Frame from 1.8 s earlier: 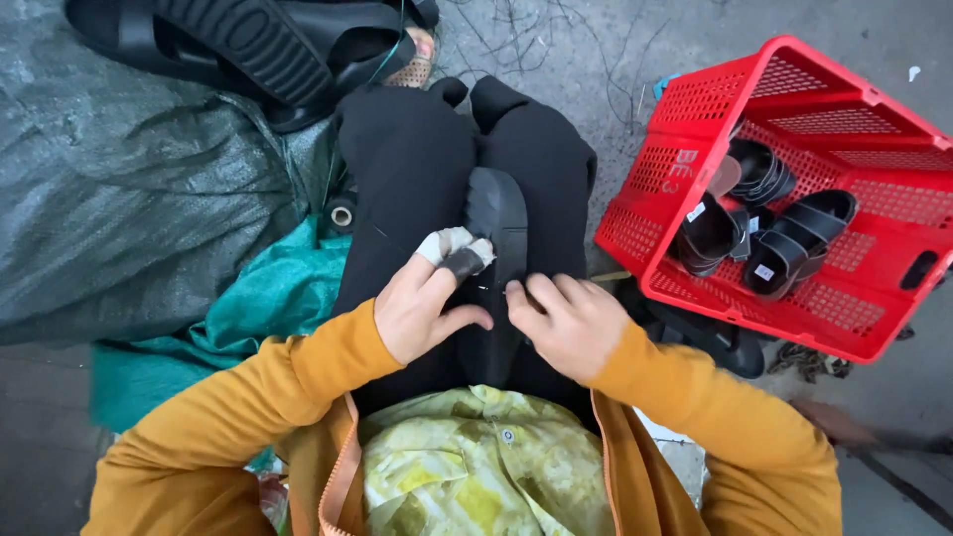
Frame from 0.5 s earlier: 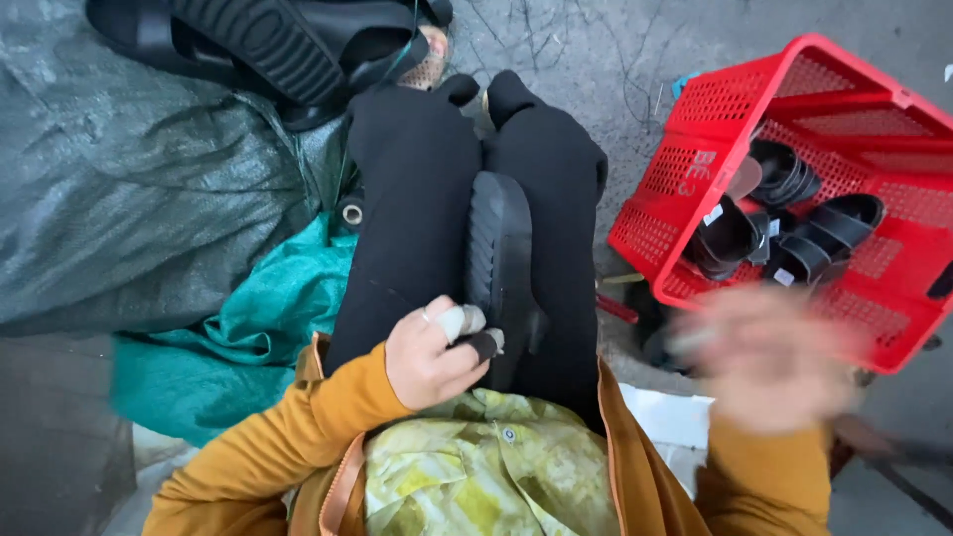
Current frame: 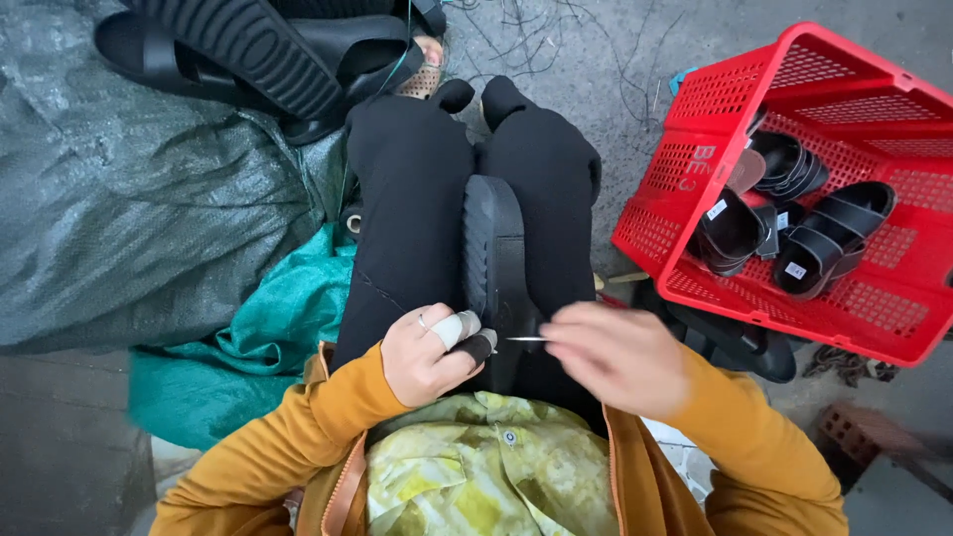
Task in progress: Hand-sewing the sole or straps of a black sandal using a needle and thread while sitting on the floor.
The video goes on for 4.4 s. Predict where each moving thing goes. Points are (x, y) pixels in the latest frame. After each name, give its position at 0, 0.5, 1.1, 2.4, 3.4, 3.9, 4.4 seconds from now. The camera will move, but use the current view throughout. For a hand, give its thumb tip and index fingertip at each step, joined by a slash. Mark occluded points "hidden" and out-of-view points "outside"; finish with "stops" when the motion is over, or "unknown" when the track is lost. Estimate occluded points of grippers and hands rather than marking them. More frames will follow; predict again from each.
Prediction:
sewing awl needle: (536, 339) (542, 331) (553, 306) (580, 301) (538, 312) (565, 302) (548, 301)
black sewing thread: hidden hidden (457, 277) hidden (520, 297) (462, 293) (400, 288)
left hand: (494, 351)/(478, 350) (466, 317)/(479, 324) (403, 217)/(406, 167) (512, 322)/(491, 315) (506, 328)/(497, 326) (530, 315)/(509, 320) (526, 318)/(509, 328)
right hand: (577, 342)/(565, 335) (545, 339)/(536, 292) (559, 314)/(522, 293) (605, 323)/(553, 303) (568, 318)/(551, 317) (592, 311)/(578, 296) (566, 305)/(555, 289)

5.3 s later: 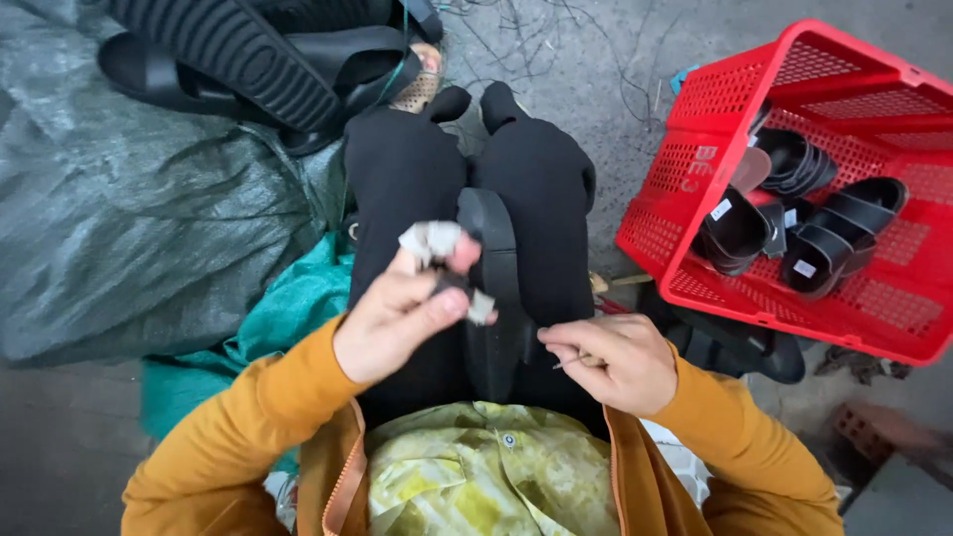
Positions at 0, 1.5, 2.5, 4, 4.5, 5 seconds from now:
sewing awl needle: (573, 359) (536, 297) (518, 297) (576, 346) (541, 293) (496, 290)
left hand: (469, 303)/(489, 314) (491, 318)/(467, 245) (485, 353)/(461, 345) (449, 226)/(481, 243) (436, 274)/(447, 216) (484, 311)/(461, 251)
right hand: (557, 343)/(539, 336) (541, 303)/(499, 281) (524, 308)/(525, 290) (543, 338)/(532, 324) (551, 297)/(512, 274) (507, 293)/(491, 274)

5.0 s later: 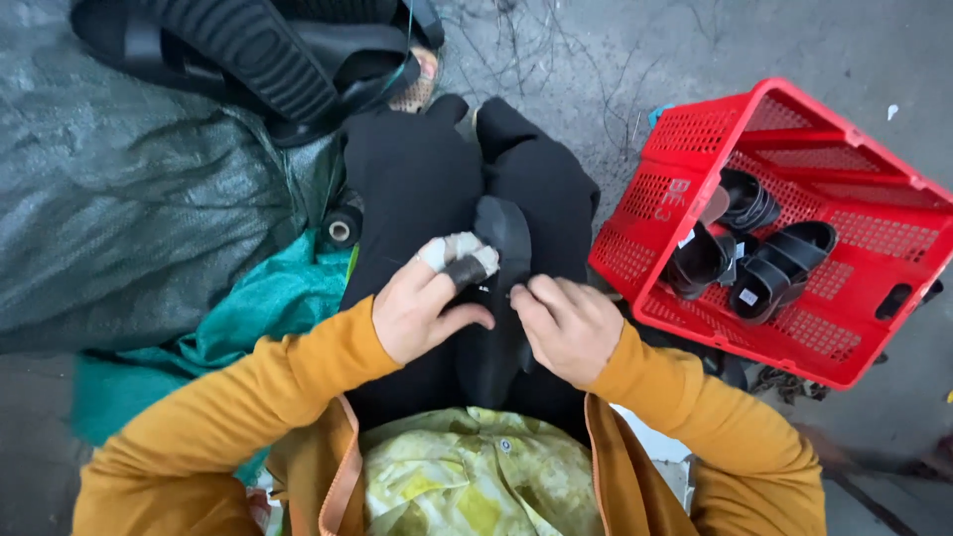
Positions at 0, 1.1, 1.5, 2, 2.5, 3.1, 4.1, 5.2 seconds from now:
sewing awl needle: (515, 295) (513, 296) (528, 297) (525, 302) (545, 332) (551, 302) (509, 292) (541, 315)
black sewing thread: hidden hidden hidden hidden (514, 302) (466, 252) hidden hidden
left hand: (502, 315)/(490, 254) (504, 320)/(469, 284) (482, 313)/(475, 274) (504, 341)/(488, 337) (489, 312)/(471, 306) (396, 158)/(403, 113) (478, 307)/(480, 293) (485, 310)/(473, 307)
right hand: (525, 299)/(512, 279) (523, 308)/(500, 287) (528, 315)/(508, 289) (555, 318)/(531, 305) (538, 327)/(527, 295) (557, 309)/(522, 281) (519, 308)/(517, 282) (537, 323)/(533, 278)

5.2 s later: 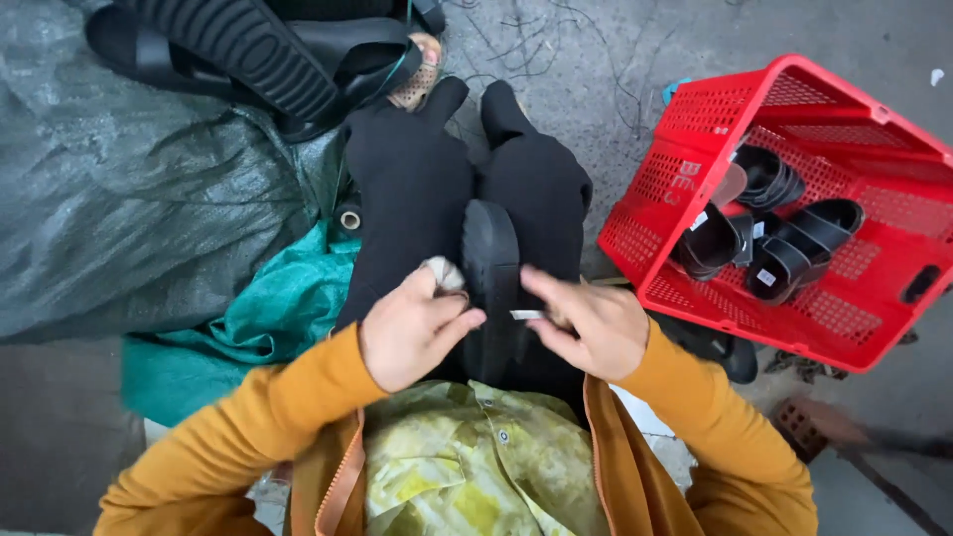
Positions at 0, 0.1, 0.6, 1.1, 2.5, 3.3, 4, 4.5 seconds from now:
sewing awl needle: (536, 314) (547, 348) (541, 298) (504, 281) (533, 285) (568, 318) (534, 285) (510, 278)
black sewing thread: hidden hidden (453, 269) (384, 250) (511, 227) (441, 238) (376, 248) hidden
left hand: (479, 313)/(468, 308) (469, 298)/(489, 308) (351, 173)/(358, 128) (491, 303)/(464, 256) (483, 301)/(453, 266) (377, 46)/(386, 100) (491, 301)/(469, 253) (489, 303)/(456, 271)
right hand: (534, 321)/(526, 278) (543, 328)/(528, 316) (549, 307)/(512, 278) (513, 287)/(499, 266) (531, 311)/(522, 241) (542, 315)/(526, 296) (539, 289)/(503, 264) (515, 298)/(501, 266)

